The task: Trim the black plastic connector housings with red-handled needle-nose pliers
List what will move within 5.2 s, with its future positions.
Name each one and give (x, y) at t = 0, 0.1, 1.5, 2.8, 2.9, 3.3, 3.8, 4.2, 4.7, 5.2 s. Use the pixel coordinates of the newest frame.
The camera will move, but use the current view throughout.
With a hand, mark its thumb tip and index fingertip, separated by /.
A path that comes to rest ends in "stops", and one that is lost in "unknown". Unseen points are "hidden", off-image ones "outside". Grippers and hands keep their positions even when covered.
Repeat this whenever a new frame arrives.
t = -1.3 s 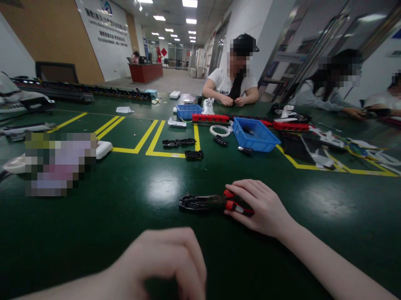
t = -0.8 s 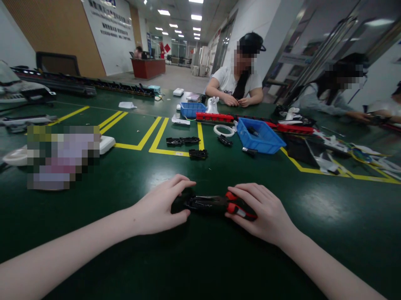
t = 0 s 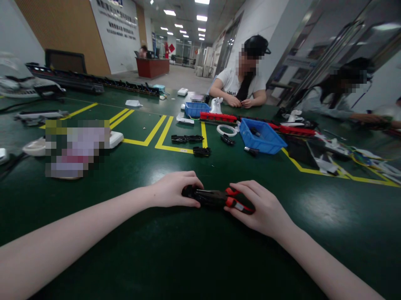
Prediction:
red-handled needle-nose pliers: (229, 198) (228, 198) (228, 200) (234, 188) (236, 189) (235, 187) (239, 185) (246, 188) (253, 196) (248, 197)
black plastic connector housing: (197, 195) (197, 195) (197, 198) (197, 199) (197, 198) (197, 198) (197, 198) (197, 204) (196, 199) (197, 200)
left hand: (199, 205)/(203, 191) (198, 205)/(203, 191) (204, 209)/(195, 196) (198, 212)/(192, 193) (198, 208)/(195, 187) unknown
right hand: (229, 206)/(230, 187) (228, 206)/(229, 188) (225, 208)/(229, 192) (236, 199)/(236, 176) (242, 204)/(243, 176) (242, 202)/(247, 180) (248, 198)/(271, 160) (251, 195)/(260, 172) (266, 198)/(266, 178) (260, 204)/(261, 181)

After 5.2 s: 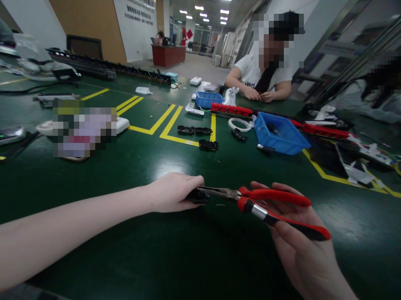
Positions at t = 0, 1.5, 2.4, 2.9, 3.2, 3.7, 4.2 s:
red-handled needle-nose pliers: (254, 200) (253, 211) (247, 201) (249, 206) (249, 205) (250, 200) (253, 200)
black plastic connector housing: (198, 196) (192, 200) (195, 196) (194, 198) (192, 195) (194, 189) (194, 188)
left hand: (198, 203)/(198, 192) (200, 226)/(196, 203) (201, 207)/(192, 198) (202, 214)/(190, 200) (201, 220)/(189, 199) (202, 205)/(197, 196) (201, 207)/(203, 190)
right hand: (268, 210)/(272, 184) (270, 221)/(275, 195) (276, 199)/(263, 186) (268, 217)/(272, 191) (267, 214)/(271, 190) (271, 206)/(275, 185) (272, 206)/(278, 186)

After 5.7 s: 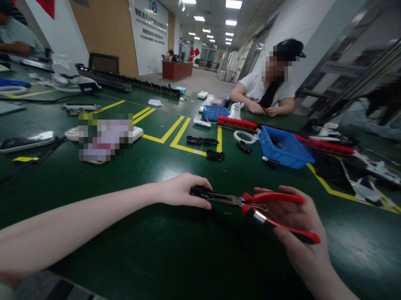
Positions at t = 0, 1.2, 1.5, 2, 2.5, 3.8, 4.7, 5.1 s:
red-handled needle-nose pliers: (256, 206) (237, 208) (243, 209) (249, 210) (247, 212) stops
left hand: (211, 209)/(212, 197) (212, 216)/(210, 202) (212, 213)/(210, 203) (212, 213)/(209, 205) (212, 218)/(202, 205) (212, 213)/(208, 201) (209, 214)/(205, 200) (210, 214)/(205, 202)
right hand: (268, 218)/(278, 188) (236, 217)/(236, 190) (245, 217)/(248, 196) (251, 218)/(250, 198) (248, 220)/(247, 199) (251, 223)/(248, 206) stops

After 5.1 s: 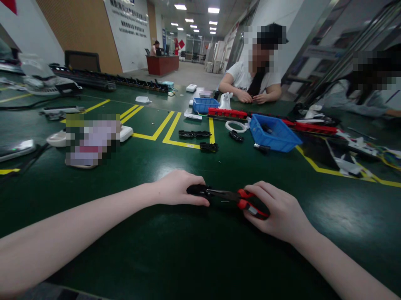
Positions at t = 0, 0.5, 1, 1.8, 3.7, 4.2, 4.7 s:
red-handled needle-nose pliers: (243, 200) (243, 199) (242, 197) (250, 188) (257, 193) (258, 188) (250, 196)
right hand: (246, 205)/(244, 190) (247, 203)/(244, 189) (246, 205)/(242, 190) (248, 194)/(247, 177) (255, 196)/(249, 184) (255, 191)/(251, 180) (255, 197)/(245, 184)

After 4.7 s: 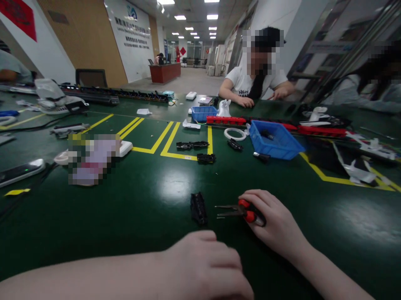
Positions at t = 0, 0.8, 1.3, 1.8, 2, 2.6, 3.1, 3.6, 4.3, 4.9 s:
red-handled needle-nose pliers: (246, 211) (238, 217) (242, 212) (231, 196) (228, 190) (225, 195) stops
black plastic connector housing: (199, 208) (200, 214) (202, 211) (200, 202) (199, 200) (199, 200) (198, 198) (197, 197) (198, 199) (198, 195)
right hand: (252, 212)/(241, 199) (232, 230)/(233, 203) (234, 221)/(237, 199) (225, 198)/(225, 186) (231, 186)/(223, 179) (230, 193)/(221, 185) (226, 197)/(221, 188) (228, 198)/(225, 192) stops

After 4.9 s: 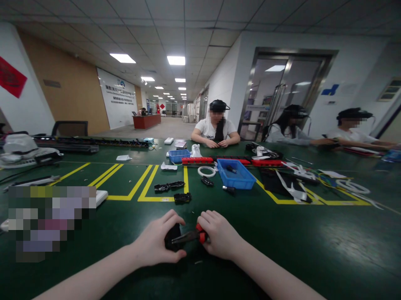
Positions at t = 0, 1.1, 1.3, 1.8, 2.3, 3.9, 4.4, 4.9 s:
red-handled needle-nose pliers: (200, 233) (201, 232) (201, 231) (201, 228) (201, 226) (202, 221) stops
left hand: (181, 252)/(185, 226) (182, 255)/(187, 225) (184, 252)/(187, 219) (184, 247)/(187, 224) (185, 244)/(188, 222) unknown
right hand: (204, 238)/(201, 230) (203, 236)/(200, 229) (205, 236)/(200, 230) (203, 233)/(201, 229) (203, 231)/(197, 224) (201, 225)/(196, 215) (202, 227)/(195, 216) (197, 225)/(198, 213)

